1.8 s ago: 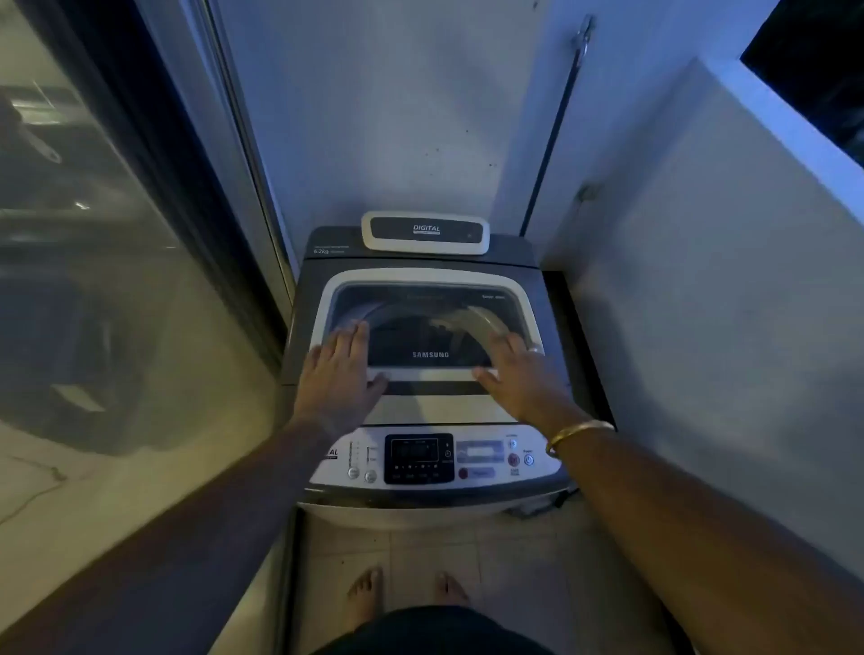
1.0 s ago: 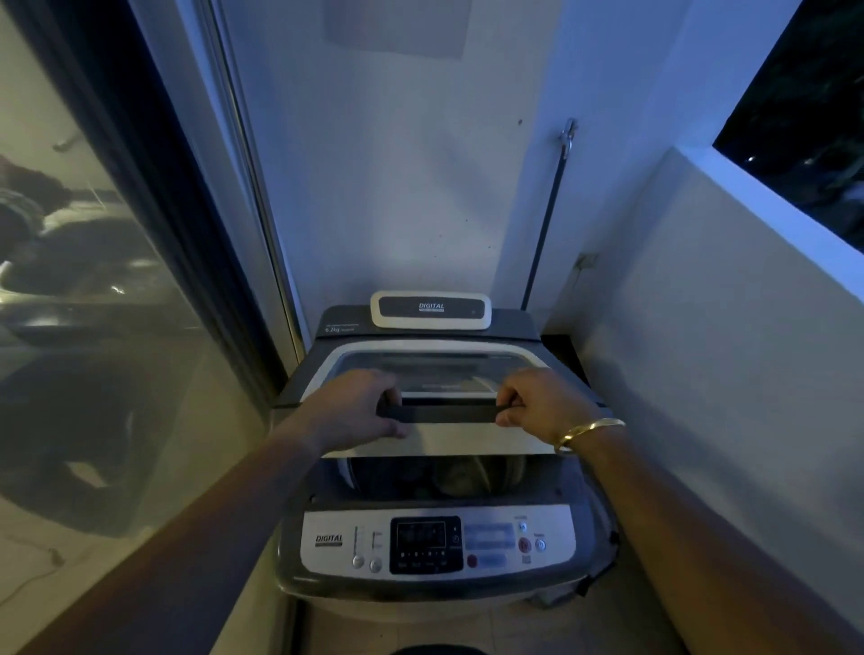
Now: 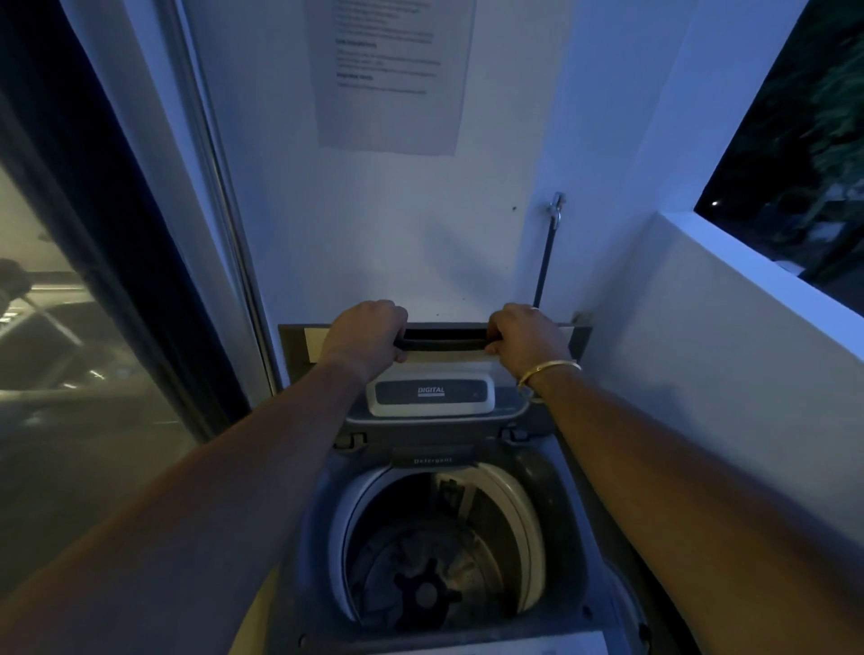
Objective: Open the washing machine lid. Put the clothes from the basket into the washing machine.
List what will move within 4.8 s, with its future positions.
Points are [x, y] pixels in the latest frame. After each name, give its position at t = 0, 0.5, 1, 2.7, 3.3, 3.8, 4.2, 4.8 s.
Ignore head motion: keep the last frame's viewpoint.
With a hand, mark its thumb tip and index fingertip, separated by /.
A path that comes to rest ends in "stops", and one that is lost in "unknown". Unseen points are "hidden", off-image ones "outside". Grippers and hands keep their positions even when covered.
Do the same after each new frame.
washing machine lid with clear window: [432, 381] [432, 386] [434, 393] hidden hidden [416, 388] stops
bundle of grey-brown clothes: hidden hidden hidden [571, 606] [597, 588] [691, 557] [713, 497] [524, 491]
left hand: [402, 354]/[398, 340] [435, 355]/[414, 338] [518, 339]/[511, 332] [571, 650]/[562, 647] [589, 605]/[570, 588] [666, 541]/[678, 536] [665, 432]/[677, 435] [554, 531]/[496, 404]
right hand: [490, 342]/[496, 337] [499, 355]/[507, 338] [599, 350]/[601, 343] [573, 620]/[568, 606] [608, 591]/[613, 592] [697, 530]/[694, 517] [722, 462]/[699, 435] [533, 396]/[508, 385]

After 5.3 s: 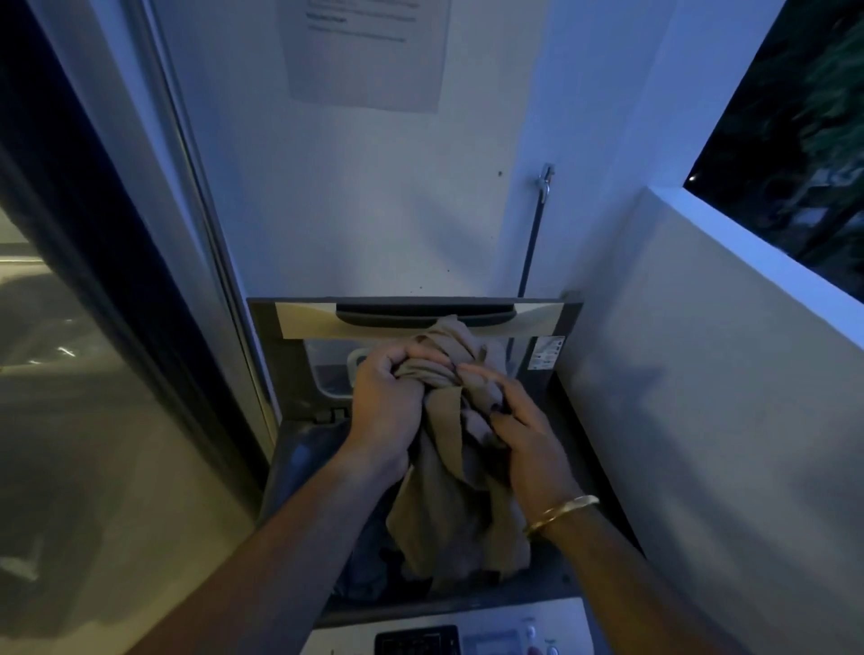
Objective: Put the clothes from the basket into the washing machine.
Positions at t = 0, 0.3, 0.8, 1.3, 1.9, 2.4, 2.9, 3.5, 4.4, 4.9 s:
bundle of grey-brown clothes: [452, 459] [485, 453] [466, 449] [449, 498] [432, 514] [443, 564] hidden hidden hidden hidden
left hand: [427, 379]/[450, 363] [500, 531]/[470, 365] [469, 430]/[454, 415] [448, 476]/[430, 452] [419, 512]/[408, 498] [423, 532]/[421, 523] [446, 505]/[446, 496] [615, 412]/[610, 410] unknown
right hand: [478, 413]/[467, 370] [494, 399]/[502, 371] [483, 424]/[470, 415] [450, 500]/[451, 455] [435, 521]/[444, 492] [442, 508]/[453, 508] [453, 502]/[447, 473] [622, 416]/[611, 396] [594, 546]/[591, 540] [557, 577]/[559, 571]

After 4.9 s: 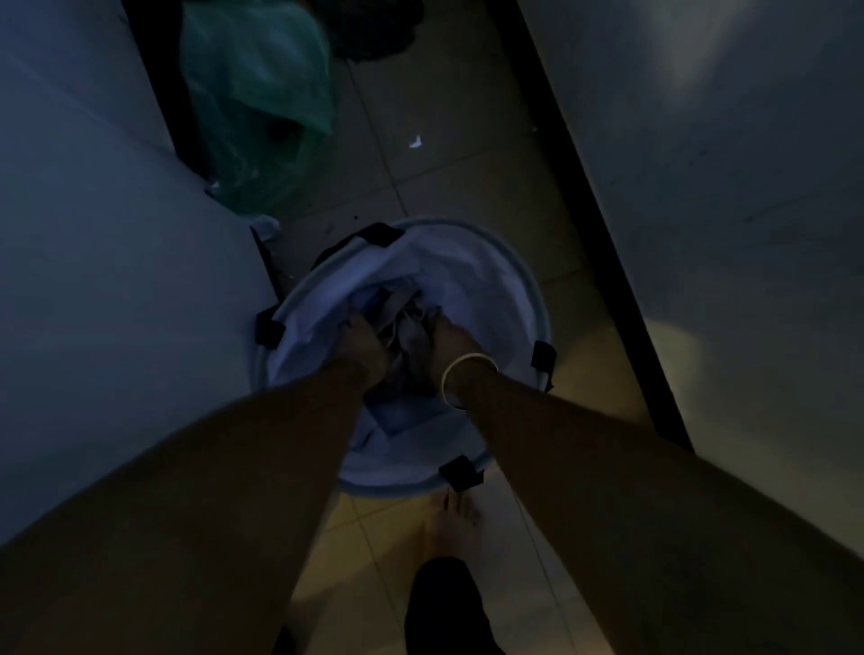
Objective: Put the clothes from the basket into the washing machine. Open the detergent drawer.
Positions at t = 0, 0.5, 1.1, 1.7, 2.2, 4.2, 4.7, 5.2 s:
bundle of beige clothes: [404, 344] [431, 350] hidden hidden hidden outside hidden hidden
right hand: [421, 347]/[432, 328] [408, 372]/[443, 295] unknown

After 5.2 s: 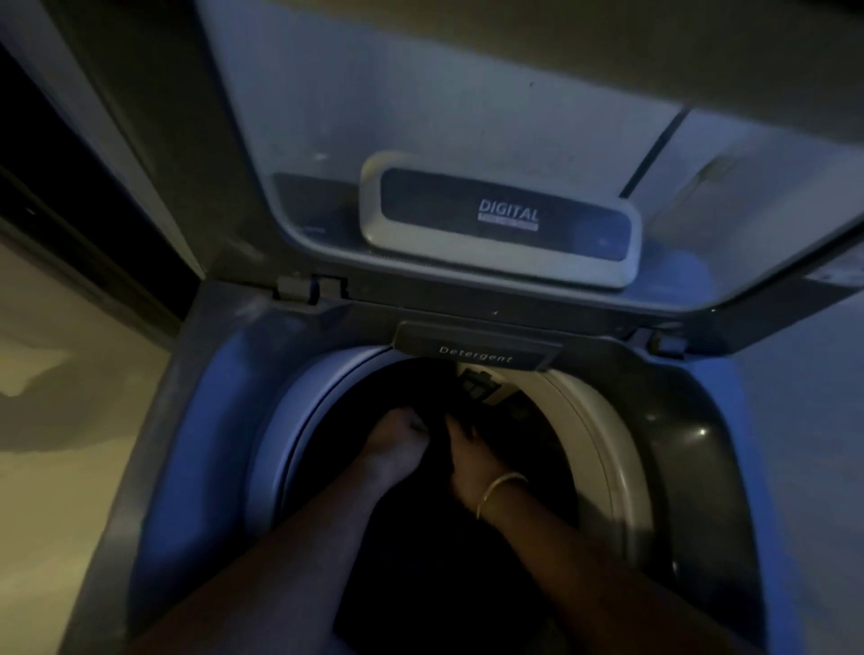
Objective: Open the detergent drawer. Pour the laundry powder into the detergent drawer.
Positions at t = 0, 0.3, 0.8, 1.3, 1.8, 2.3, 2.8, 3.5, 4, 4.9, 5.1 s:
grey detergent drawer: [477, 350] [477, 350] [469, 338] [479, 352] [481, 368] [453, 357] stops
left hand: [422, 436]/[431, 443] [430, 391]/[427, 380] [402, 308]/[422, 309] [413, 334]/[429, 339] [420, 373]/[430, 381] [389, 382]/[398, 406] outside unknown
right hand: [442, 454]/[448, 414] [474, 395]/[476, 383] [539, 327]/[506, 338] [539, 350]/[517, 361] [546, 392]/[517, 401] [594, 408]/[566, 421] outside unknown

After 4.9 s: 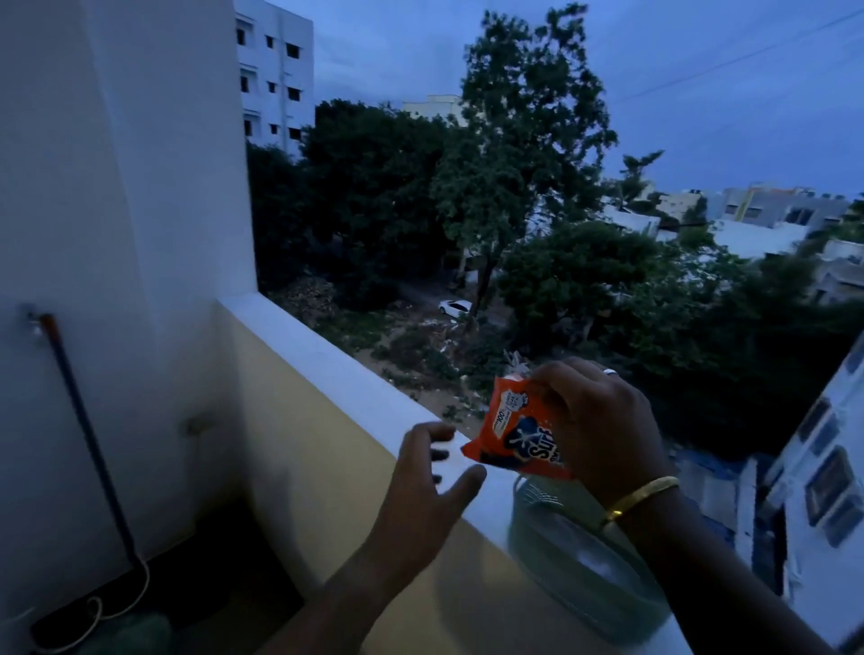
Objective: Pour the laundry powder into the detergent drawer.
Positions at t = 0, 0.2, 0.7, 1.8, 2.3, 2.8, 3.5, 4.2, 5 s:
orange Surf Excel powder packet: [521, 429] [364, 485] outside outside outside outside outside outside outside
left hand: [478, 462]/[456, 429] [351, 445]/[348, 424] outside outside outside outside outside outside outside
right hand: [538, 394]/[540, 383] [390, 416]/[382, 409] outside outside outside outside outside outside outside

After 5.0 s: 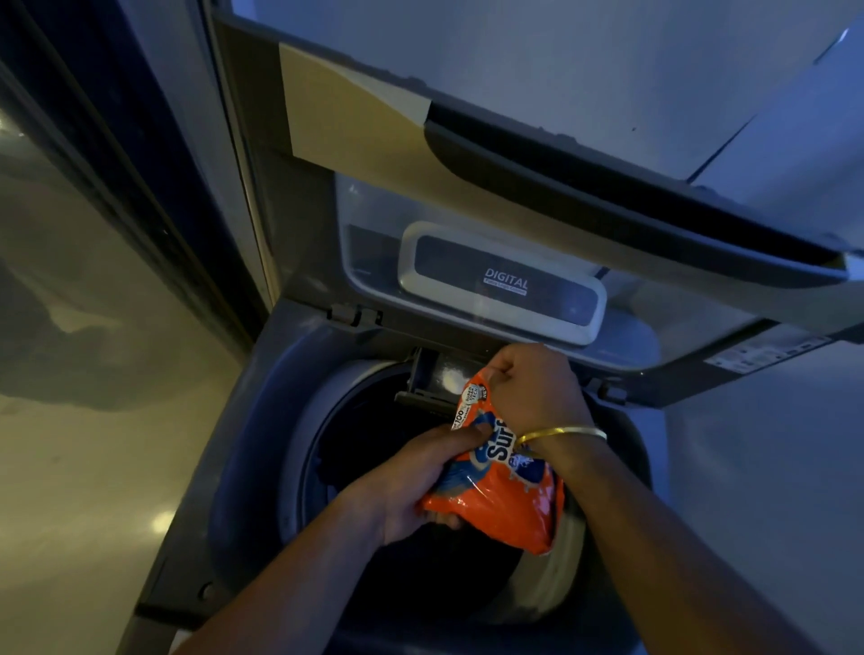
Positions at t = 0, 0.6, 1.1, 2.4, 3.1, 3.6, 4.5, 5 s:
orange Surf Excel powder packet: [497, 466] [498, 468] [495, 477] [493, 478] outside hidden hidden hidden
left hand: [491, 428]/[494, 446] [496, 434]/[493, 445] [496, 441]/[490, 446] [495, 445]/[485, 433] outside unknown
right hand: [493, 372]/[484, 380] [494, 373]/[488, 383] [503, 383]/[491, 391] [498, 381]/[488, 391] outside unknown

